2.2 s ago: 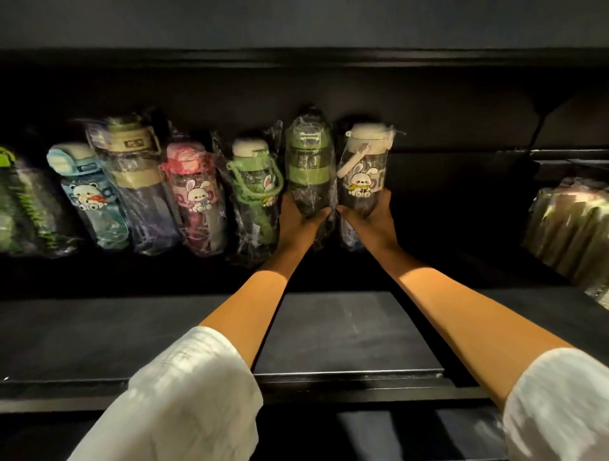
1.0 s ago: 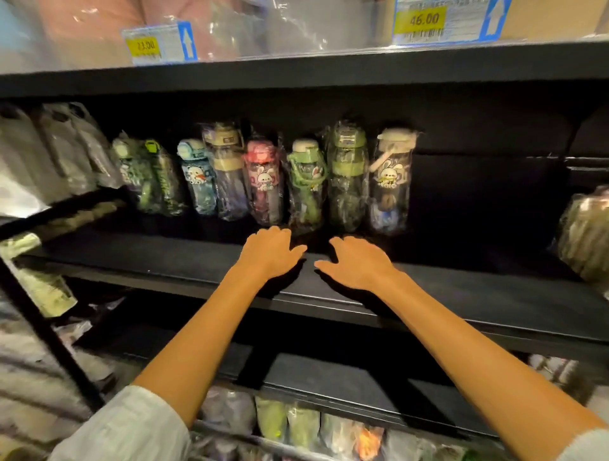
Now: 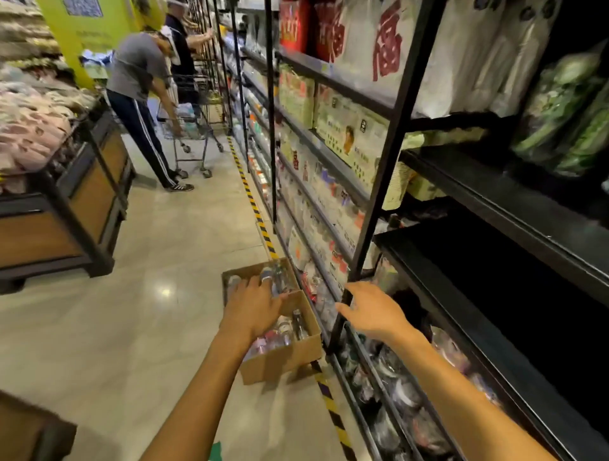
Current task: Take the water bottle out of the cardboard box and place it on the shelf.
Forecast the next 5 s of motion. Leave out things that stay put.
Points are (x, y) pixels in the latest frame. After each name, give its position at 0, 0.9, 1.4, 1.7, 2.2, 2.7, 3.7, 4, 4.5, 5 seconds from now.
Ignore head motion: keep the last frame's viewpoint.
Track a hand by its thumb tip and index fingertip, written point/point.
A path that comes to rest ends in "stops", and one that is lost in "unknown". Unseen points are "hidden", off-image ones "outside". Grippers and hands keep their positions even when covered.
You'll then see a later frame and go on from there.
wrapped wide bunny bottle with beige handle: hidden (245, 331) (245, 331) (245, 331) (245, 336) (247, 338) (255, 269) (260, 239) (289, 223) (355, 276)
clear bottle with cream lid and lettered band: (285, 330) (285, 330) (285, 330) (285, 330) (285, 330) (284, 329) (286, 272) (296, 238) (328, 238) (394, 314)
left hand: (283, 292)/(267, 279) (256, 278)/(247, 282) (251, 307)/(244, 310) (253, 330)/(243, 330) (254, 342)/(241, 343) (257, 341)/(241, 342) (260, 271)/(255, 275) (264, 242)/(261, 241) (287, 227)/(292, 219) (345, 290)/(364, 271)
right hand: (337, 299)/(345, 287) (283, 278)/(288, 277) (276, 299)/(286, 299) (278, 319)/(285, 321) (282, 339)/(291, 337) (280, 337)/(289, 336) (280, 283)/(289, 280) (286, 250)/(298, 247) (312, 245)/(330, 243) (371, 309)/(410, 317)

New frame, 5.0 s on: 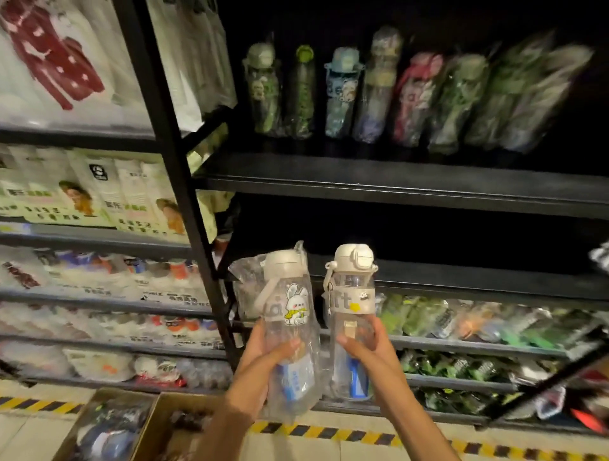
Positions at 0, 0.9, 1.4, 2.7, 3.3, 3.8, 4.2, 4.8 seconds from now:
wrapped wide bunny bottle with beige handle: (288, 328) outside outside (608, 100) (586, 99) (593, 97) outside outside
clear bottle with cream lid and lettered band: (352, 320) outside outside outside outside outside outside outside
left hand: (298, 349)/(283, 314) outside/(583, 237) outside (608, 123)/(591, 99) (591, 122)/(561, 102) (597, 130)/(552, 107) (601, 147)/(572, 139) (535, 218)/(488, 208)
right hand: (336, 337)/(354, 309) outside outside outside (597, 130)/outside (596, 136)/outside outside (578, 209)/(544, 181)

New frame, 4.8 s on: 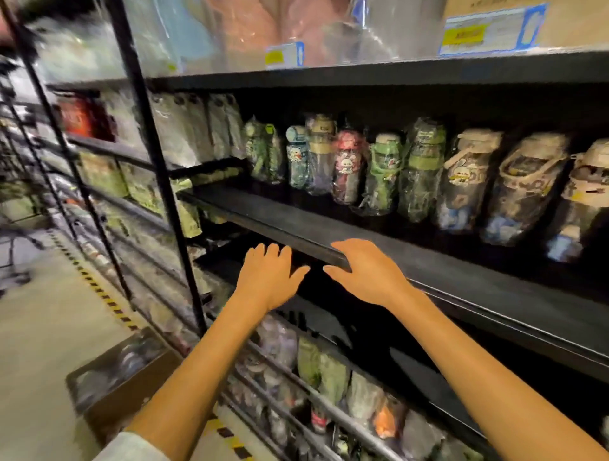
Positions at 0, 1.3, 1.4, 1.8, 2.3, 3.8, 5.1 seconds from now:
lilac bottle in plastic wrap: hidden (130, 423) (130, 423) (130, 423) (130, 423) (126, 403) (100, 259)
red-topped bottle in plastic wrap: hidden (151, 410) (151, 410) (151, 410) (151, 410) (150, 383) (126, 257)
left hand: (304, 265)/(282, 248) (82, 344)/(70, 351) (81, 343)/(69, 351) (94, 354)/(91, 360) (118, 397)/(116, 406) (138, 406)/(138, 411) (102, 273)/(118, 277)
right hand: (325, 265)/(334, 239) (120, 328)/(125, 324) (118, 327)/(122, 325) (119, 338)/(127, 338) (135, 382)/(146, 378) (144, 396)/(158, 392) (123, 271)/(146, 261)

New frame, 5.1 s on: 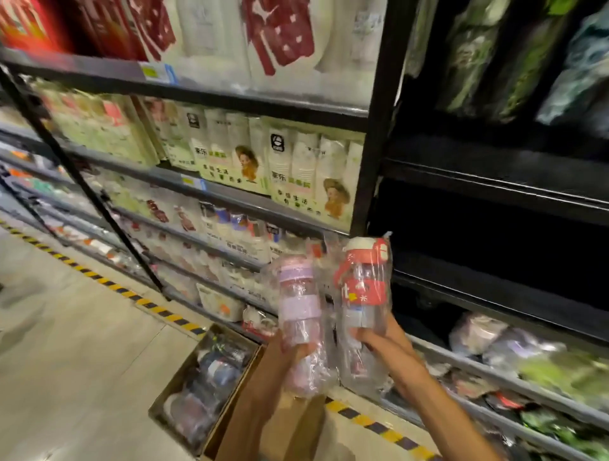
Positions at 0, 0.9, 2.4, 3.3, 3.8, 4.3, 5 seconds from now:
lilac bottle in plastic wrap: (302, 321) (525, 201) (463, 66) (469, 60) stops
red-topped bottle in plastic wrap: (363, 312) outside (541, 62) stops
left hand: (323, 348)/(308, 331) (572, 255)/(521, 212) (468, 104)/(444, 97) (476, 101)/(435, 97) (467, 177)/(422, 155) (366, 408)/(325, 390) (254, 454)/(241, 458)
right hand: (348, 331)/(360, 299) outside (502, 99)/(515, 101) (516, 114)/(531, 127) (507, 182)/(507, 156) (416, 377)/(400, 336) (289, 414)/(287, 394)

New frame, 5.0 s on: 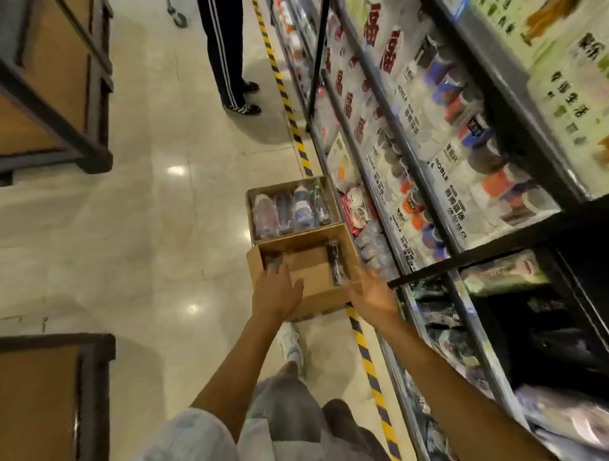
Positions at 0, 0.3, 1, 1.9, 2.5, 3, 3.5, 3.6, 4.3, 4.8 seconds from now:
light blue bottle in plastic wrap: (272, 263) (272, 263) (272, 263) (279, 276) (302, 231) (349, 137) (505, 83) (572, 81) hidden hidden
smoky black bottle in plastic wrap: (336, 262) (336, 262) (336, 262) (330, 260) (341, 224) (415, 139) outside outside hidden hidden
left hand: (301, 277)/(289, 270) (291, 259)/(282, 260) (290, 282)/(277, 280) (291, 278)/(275, 280) (314, 239)/(303, 232) (366, 148)/(346, 123) (539, 107)/(521, 52) (603, 121)/(602, 36) unknown
right hand: (345, 281)/(352, 269) (334, 259)/(343, 254) (329, 266)/(337, 264) (321, 267)/(331, 266) (329, 230)/(345, 228) (391, 146)/(414, 138) (606, 114)/outside outside unknown

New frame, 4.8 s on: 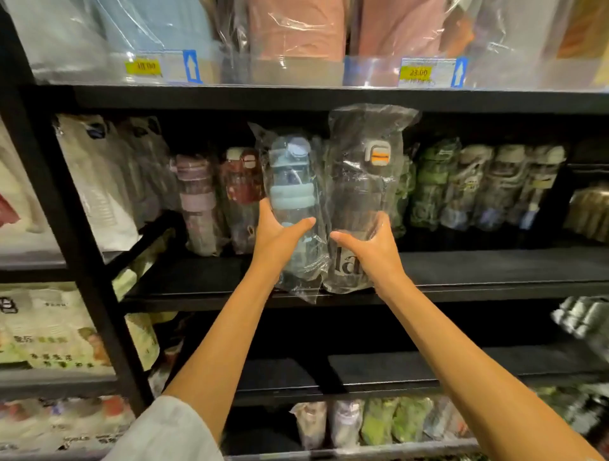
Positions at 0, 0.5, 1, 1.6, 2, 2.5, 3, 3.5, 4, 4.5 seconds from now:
light blue bottle in plastic wrap: (295, 209) (295, 205) (292, 197) (292, 196) (295, 197) (296, 200) (296, 200) hidden hidden hidden
smoky black bottle in plastic wrap: (360, 207) (348, 199) (338, 192) (339, 190) (340, 191) (344, 188) (344, 188) hidden hidden hidden
left hand: (314, 218)/(284, 199) (306, 227)/(295, 231) (308, 215)/(279, 202) (308, 215)/(280, 199) (309, 215)/(282, 204) (295, 237)/(271, 230) (207, 351)/(172, 346) outside outside outside
right hand: (331, 231)/(360, 214) (324, 223)/(337, 226) (317, 219)/(351, 197) (318, 218)/(349, 193) (322, 216)/(348, 193) (337, 243)/(353, 242) (264, 326)/(261, 286) outside outside outside

